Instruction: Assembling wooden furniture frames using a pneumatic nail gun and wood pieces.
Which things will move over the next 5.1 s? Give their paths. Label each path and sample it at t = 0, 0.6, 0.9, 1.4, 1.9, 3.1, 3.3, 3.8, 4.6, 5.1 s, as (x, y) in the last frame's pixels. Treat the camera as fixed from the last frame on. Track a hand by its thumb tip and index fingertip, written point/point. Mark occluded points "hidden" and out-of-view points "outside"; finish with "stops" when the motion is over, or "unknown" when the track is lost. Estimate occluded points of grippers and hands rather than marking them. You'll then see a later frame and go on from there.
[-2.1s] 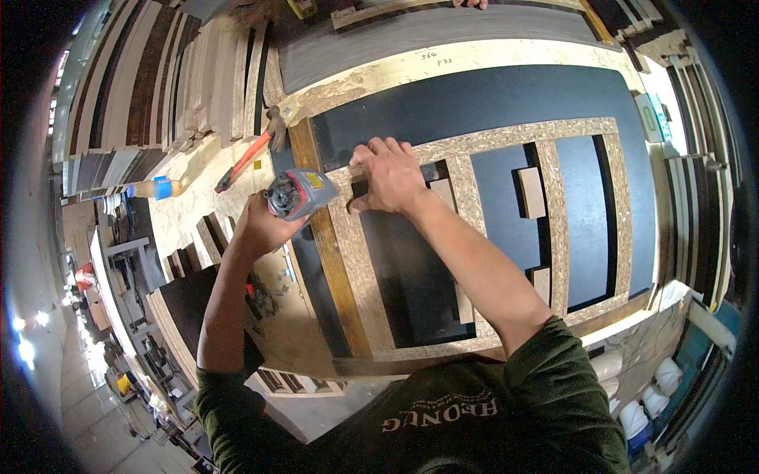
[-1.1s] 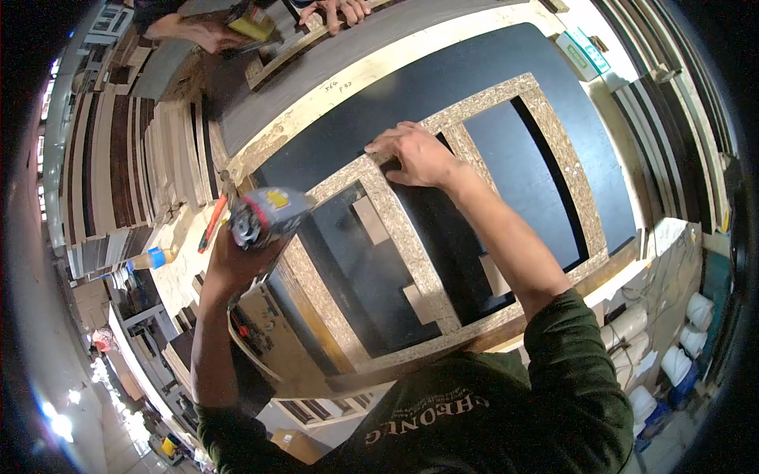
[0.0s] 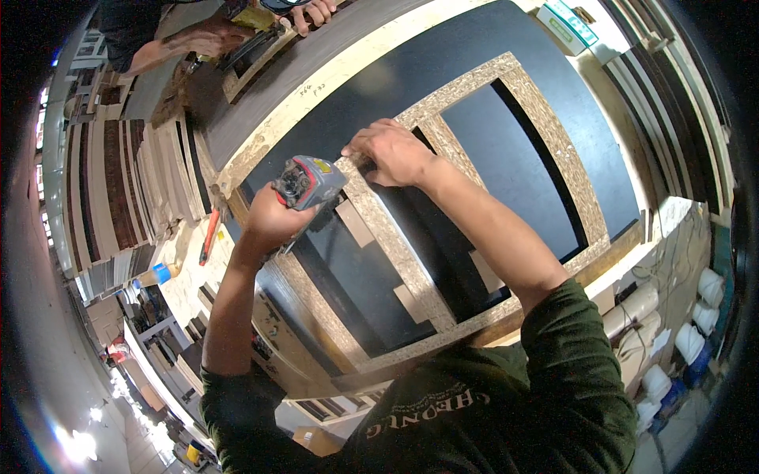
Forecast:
gray and red pneumatic nail gun: (310, 184) (308, 217) (310, 371) (373, 386) (388, 295) (367, 148) (372, 149) (373, 144) (375, 130) (388, 129)
left hand: (317, 203)/(315, 190) (318, 244)/(302, 226) (327, 382)/(304, 367) (394, 400)/(364, 389) (405, 317)/(373, 302) (376, 169)/(358, 161) (378, 170)/(360, 160) (381, 166)/(363, 152) (393, 154)/(371, 132) (395, 153)/(382, 134)
right hand: (374, 167)/(350, 152) (372, 168)/(348, 154) (371, 154)/(353, 125) (448, 150)/(434, 122) (438, 130)/(421, 101) (439, 127)/(429, 101) stops

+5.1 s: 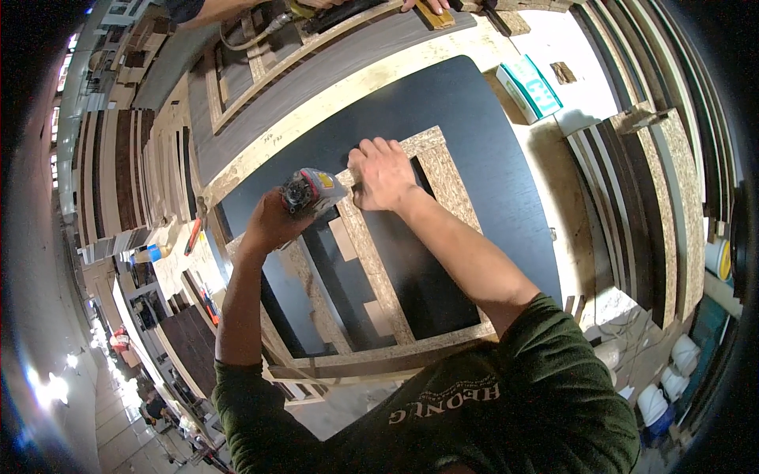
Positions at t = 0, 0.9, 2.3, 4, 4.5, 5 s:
gray and red pneumatic nail gun: (312, 193) (286, 252) (351, 182) (397, 137) (278, 297) (254, 339)
left hand: (313, 215)/(307, 196) (306, 280)/(297, 255) (354, 216)/(348, 201) (407, 159)/(400, 146) (295, 317)/(282, 302) (258, 322)/(239, 324)
right hand: (360, 190)/(360, 165) (427, 172)/(442, 141) (438, 171)/(429, 125) (441, 170)/(432, 126) (451, 160)/(447, 112) (467, 193)/(484, 146)

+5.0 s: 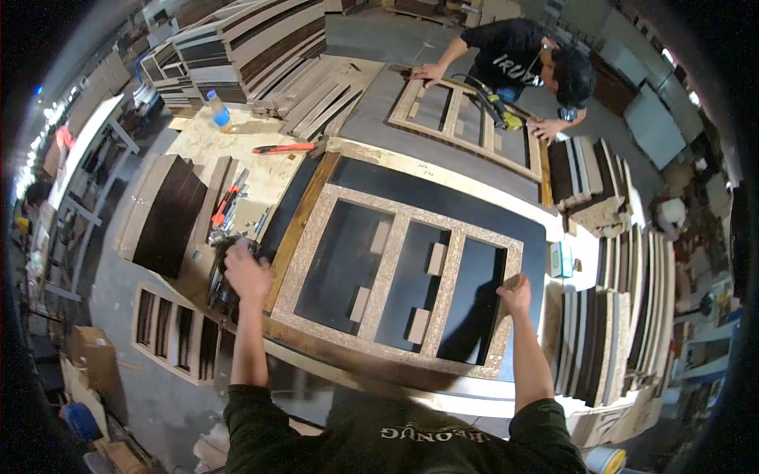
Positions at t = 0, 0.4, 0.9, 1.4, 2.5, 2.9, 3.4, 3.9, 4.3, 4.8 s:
gray and red pneumatic nail gun: (232, 270) (228, 256) (228, 256) (228, 256) (228, 256) (228, 256) (228, 256) (228, 247) (226, 297) (252, 314)
particleboard frame with two crossbars: (412, 282) (419, 279) (464, 181) (426, 282) (413, 284) stops
left hand: (263, 261)/(244, 244) (322, 245)/(304, 217) (329, 140)/(302, 124) (250, 238)/(271, 243) (300, 287)/(287, 260) (296, 291)/(276, 263) (256, 281)/(243, 264) (228, 270)/(216, 251) (225, 314)/(226, 302) (241, 327)/(232, 294)
right hand: (496, 290)/(519, 272) (521, 282)/(548, 264) (573, 228)/(599, 224) (576, 332)/(545, 322) (488, 350)/(503, 347) (486, 347)/(501, 339) (397, 333)/(417, 305) (304, 331)/(303, 286) (300, 334)/(300, 292) (293, 332)/(298, 292)

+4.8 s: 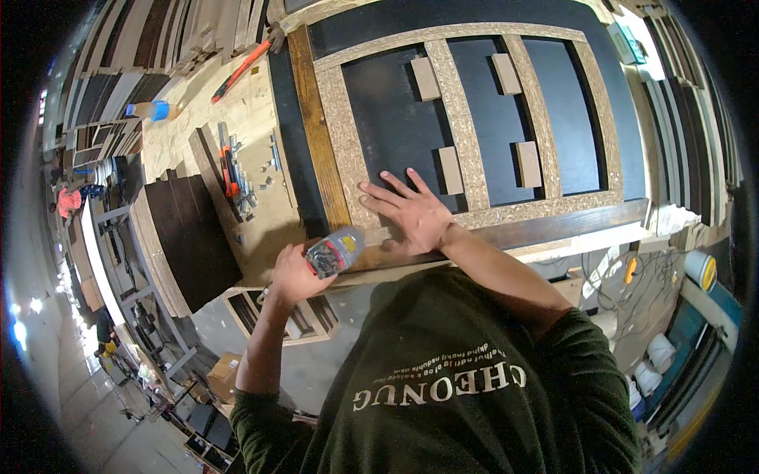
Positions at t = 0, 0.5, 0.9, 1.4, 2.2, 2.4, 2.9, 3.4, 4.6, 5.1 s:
gray and red pneumatic nail gun: (334, 254) (336, 255) (339, 254) (342, 249) (416, 229) (410, 232) (422, 232) (425, 229) (498, 221) (502, 221)
left hand: (333, 277)/(300, 248) (333, 279)/(310, 247) (339, 278)/(311, 247) (342, 271)/(328, 239) (425, 250)/(405, 228) (420, 257)/(395, 223) (428, 250)/(415, 225) (433, 251)/(419, 225) (505, 242)/(497, 210) (510, 242)/(502, 214)
right hand: (390, 244)/(368, 197) (390, 245)/(368, 196) (392, 245)/(365, 191) (392, 244)/(365, 192) (539, 157)/(534, 115) (537, 158)/(533, 115) (537, 158)/(534, 116) (537, 158)/(532, 117) (594, 134)/(596, 103) (594, 135)/(595, 103)

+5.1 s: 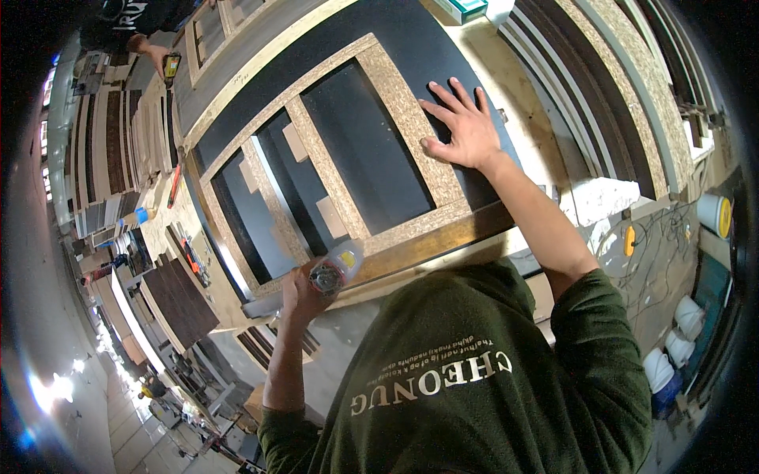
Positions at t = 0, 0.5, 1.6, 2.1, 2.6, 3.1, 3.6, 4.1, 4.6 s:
gray and red pneumatic nail gun: (336, 268) (341, 264) (396, 230) (399, 225) (426, 220) (201, 277) (191, 200) (198, 196) (193, 199)
left hand: (336, 287)/(327, 264) (345, 281)/(332, 261) (409, 248)/(400, 225) (409, 243)/(401, 223) (434, 239)/(421, 221) (212, 286)/(204, 275) (192, 211)/(189, 205) stops

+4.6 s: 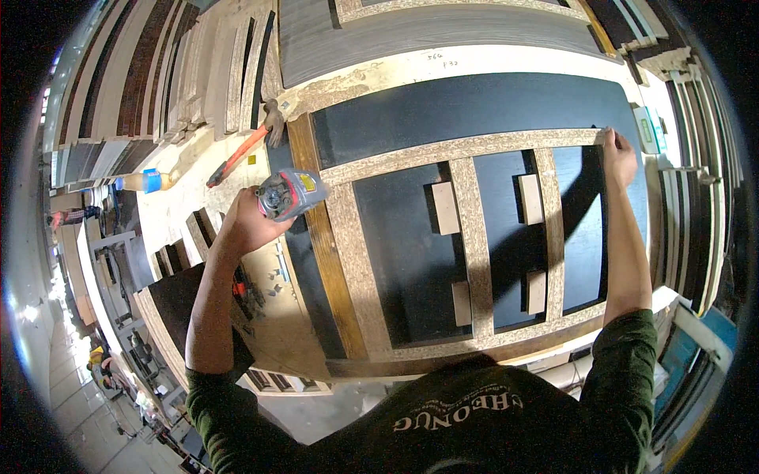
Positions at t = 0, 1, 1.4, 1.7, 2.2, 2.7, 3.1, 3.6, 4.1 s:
gray and red pneumatic nail gun: (292, 194) (294, 193) (303, 193) (298, 193) (319, 182) (406, 152) (406, 155) (412, 152) (488, 133)
left hand: (290, 215)/(282, 200) (291, 217)/(280, 203) (300, 214)/(288, 200) (302, 214)/(291, 197) (327, 209)/(316, 179) (407, 180)/(405, 158) (410, 182)/(407, 159) (415, 182)/(407, 147) (494, 163)/(484, 137)
right hand: (607, 128)/(616, 134) (539, 134)/(545, 129) unknown

